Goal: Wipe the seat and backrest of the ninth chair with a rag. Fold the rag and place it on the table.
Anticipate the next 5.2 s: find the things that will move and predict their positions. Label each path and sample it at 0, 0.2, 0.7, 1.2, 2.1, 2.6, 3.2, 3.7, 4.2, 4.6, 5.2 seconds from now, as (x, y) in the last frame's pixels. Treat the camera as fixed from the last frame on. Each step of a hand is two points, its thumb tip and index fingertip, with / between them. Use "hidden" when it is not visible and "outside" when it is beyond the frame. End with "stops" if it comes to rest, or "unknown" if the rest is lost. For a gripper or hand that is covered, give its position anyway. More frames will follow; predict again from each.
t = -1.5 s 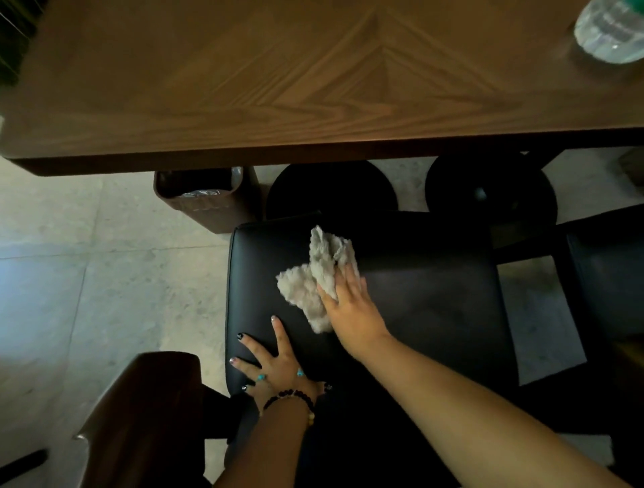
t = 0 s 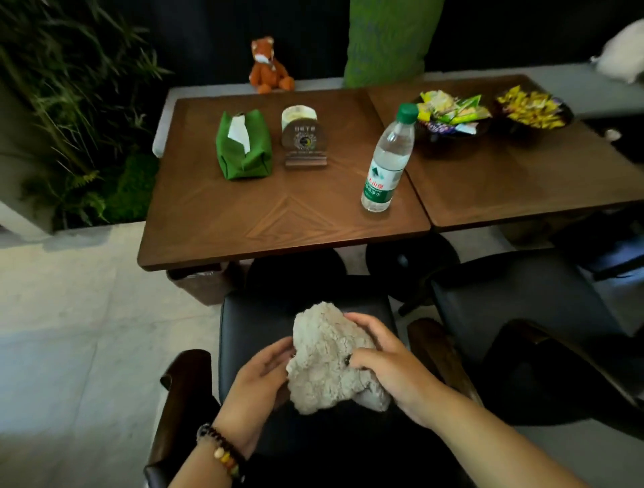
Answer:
gray textured rag: (330, 357) (361, 387) outside hidden hidden hidden outside outside outside outside outside
left hand: (294, 361)/(298, 341) (330, 383)/(337, 365) unknown
right hand: (349, 364)/(336, 318) (385, 403)/(374, 346) outside unknown

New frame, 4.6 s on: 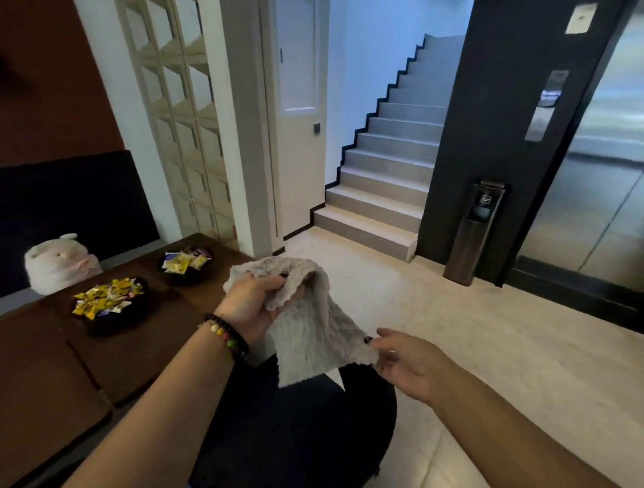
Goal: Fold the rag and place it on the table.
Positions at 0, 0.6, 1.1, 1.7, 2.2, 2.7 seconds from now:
gray textured rag: (307, 322) (265, 307) (209, 300) (196, 302) (199, 313) (207, 317)
left hand: (285, 281)/(293, 268) (202, 296)/(204, 303) (162, 310)/(164, 314) (146, 300)/(147, 304) (164, 342)/(162, 347) (178, 340)/(173, 347)
right hand: (366, 351)/(369, 331) (304, 261)/(299, 253) (237, 267)/(234, 260) (220, 266)/(218, 258) (238, 299)/(235, 292) (238, 302)/(241, 299)

